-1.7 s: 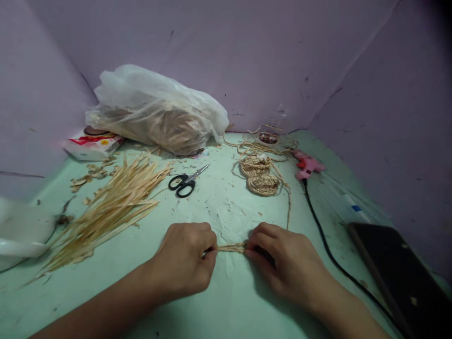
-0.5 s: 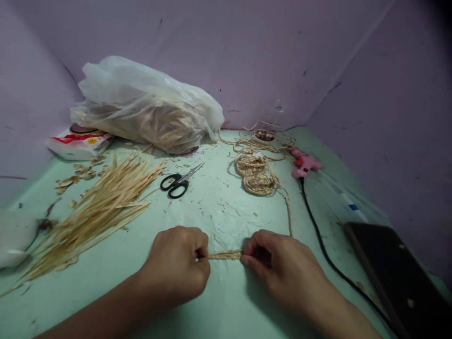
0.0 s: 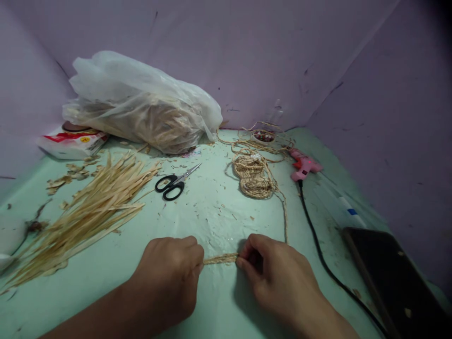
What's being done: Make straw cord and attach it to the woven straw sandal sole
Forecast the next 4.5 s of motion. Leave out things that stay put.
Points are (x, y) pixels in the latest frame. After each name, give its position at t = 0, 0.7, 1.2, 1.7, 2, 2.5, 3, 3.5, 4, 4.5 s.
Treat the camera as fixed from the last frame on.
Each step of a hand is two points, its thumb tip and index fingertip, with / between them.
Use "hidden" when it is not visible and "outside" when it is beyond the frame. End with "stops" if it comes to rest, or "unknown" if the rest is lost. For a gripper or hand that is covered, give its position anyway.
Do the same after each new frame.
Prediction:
small woven straw sandal sole: (221, 259) (218, 260) (218, 262) (210, 263) (209, 261) (212, 262) (217, 260) (226, 264) stops
left hand: (194, 264)/(191, 277) (194, 272)/(194, 278) (193, 269)/(198, 275) (192, 269)/(196, 275) (193, 267)/(192, 275) (195, 266)/(200, 250) (209, 259)/(207, 276) (211, 257)/(210, 275) (210, 260)/(206, 281) (211, 260)/(207, 281)
right hand: (246, 262)/(243, 263) (232, 259)/(246, 269) (225, 263)/(218, 246) (218, 262)/(208, 263) (220, 261)/(213, 262) (224, 262)/(215, 270) (225, 264)/(218, 272) (241, 277)/(239, 279) (247, 265)/(234, 265) (250, 270)/(237, 279)

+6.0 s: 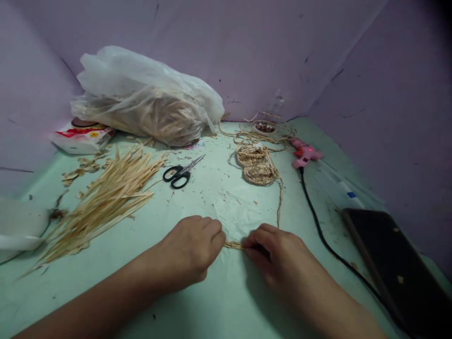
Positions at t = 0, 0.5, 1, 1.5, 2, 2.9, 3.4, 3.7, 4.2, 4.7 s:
small woven straw sandal sole: (234, 246) (235, 248) (226, 245) (218, 245) (224, 245) (217, 248) (224, 251) (225, 250) (233, 253) (234, 253)
left hand: (205, 243)/(216, 248) (207, 243)/(215, 249) (209, 243)/(212, 249) (203, 245)/(209, 242) (218, 243)/(219, 251) (212, 247)/(215, 254) (212, 250)/(213, 261) (213, 250)/(213, 260) (219, 248)/(222, 258) (218, 249)/(225, 258)
right hand: (254, 250)/(244, 255) (252, 254)/(249, 250) (233, 247)/(227, 251) (239, 248)/(230, 254) (238, 248)/(230, 254) (227, 248)/(225, 255) (233, 255)/(230, 255) (237, 252)/(233, 256) (252, 261)/(243, 246) (249, 258)/(248, 264)

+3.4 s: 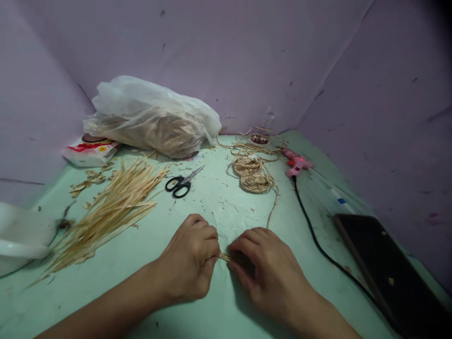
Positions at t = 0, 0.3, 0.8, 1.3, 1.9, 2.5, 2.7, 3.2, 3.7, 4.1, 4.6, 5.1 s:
small woven straw sandal sole: (224, 257) (225, 256) (233, 258) (233, 258) (234, 259) (233, 259) (234, 259) (232, 258) (232, 258) (231, 258) (231, 258) (240, 268)
left hand: (212, 256)/(214, 267) (214, 256)/(214, 266) (219, 254)/(222, 264) (218, 254)/(225, 264) (218, 255)/(224, 265) (220, 255)/(225, 263) (219, 255)/(225, 264) (219, 254)/(224, 264) (219, 255)/(223, 264) (218, 254)/(222, 264) (218, 254)/(224, 263) (227, 265)/(229, 275)
right hand: (233, 261)/(230, 261) (236, 258)/(233, 262) (251, 267)/(243, 252) (248, 264)/(248, 269) (253, 260)/(245, 264) (248, 266)/(245, 264) (250, 263)/(244, 266) (251, 255)/(248, 264) (255, 260)/(244, 266) (244, 259)/(237, 263) (243, 262)/(234, 265) (257, 275)/(241, 273)

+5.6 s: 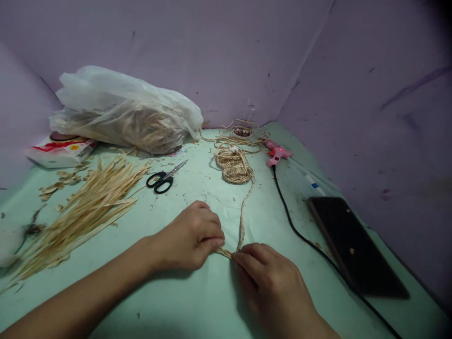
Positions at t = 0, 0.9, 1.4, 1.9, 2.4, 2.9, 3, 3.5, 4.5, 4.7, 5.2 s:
bundle of twisted straw cord: (234, 165) (223, 166) stops
left hand: (222, 241)/(223, 249) (167, 202)/(168, 204) (231, 241)/(228, 247) (215, 238)/(215, 246) (205, 232)/(204, 240) (214, 247)/(213, 247) (215, 247)/(214, 249) (216, 255)/(220, 247) (219, 249)/(221, 256) (215, 250)/(216, 257) (214, 253)/(214, 260)
right hand: (244, 261)/(230, 261) (251, 268)/(235, 267) (252, 266)/(240, 270) (256, 272)/(240, 269) (258, 274)/(238, 267) (258, 271)/(234, 260) (258, 271)/(234, 261) (259, 267)/(241, 263) (258, 264)/(240, 261) (258, 260)/(242, 260) (248, 264)/(231, 262)

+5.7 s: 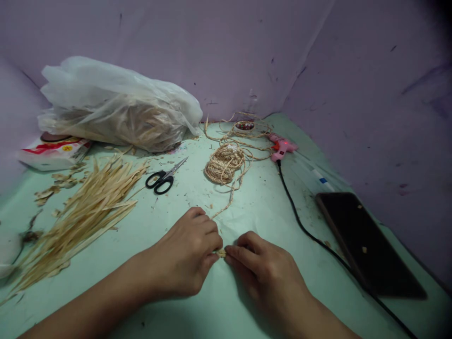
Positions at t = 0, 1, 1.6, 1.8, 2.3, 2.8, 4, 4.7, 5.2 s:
small woven straw sandal sole: (222, 253) (236, 262) (231, 249) (227, 252) (227, 242) (231, 239) stops
left hand: (216, 254)/(219, 258) (227, 242)/(231, 245) (227, 238)/(243, 215) (221, 238)/(237, 235) (218, 242)/(222, 243) (215, 238)/(219, 240) (215, 234)/(216, 243) stops
right hand: (235, 254)/(224, 256) (242, 249)/(241, 262) (241, 246)/(233, 240) (240, 247)/(236, 244) (242, 246)/(242, 249) (248, 241)/(244, 244) (255, 245)/(251, 253) (253, 243)/(247, 245) (254, 244)/(246, 246)

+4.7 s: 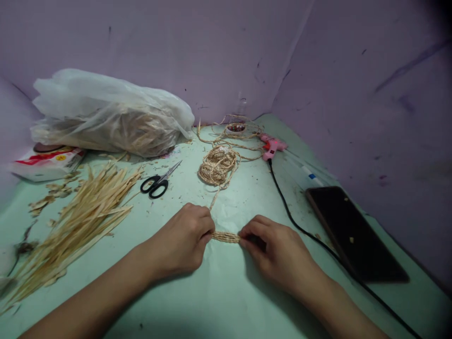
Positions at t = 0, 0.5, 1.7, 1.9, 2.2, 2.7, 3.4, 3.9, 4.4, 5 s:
small woven straw sandal sole: (227, 237) (226, 238) (225, 238) (226, 238) (223, 238) stops
right hand: (247, 241)/(241, 243) (247, 242)/(240, 245) (247, 242)/(243, 248) (242, 242)/(243, 248) (245, 238)/(238, 245) (244, 244)/(231, 249) (231, 239)/(226, 249) (234, 238)/(226, 250) (235, 241)/(227, 252) (234, 241)/(225, 243)

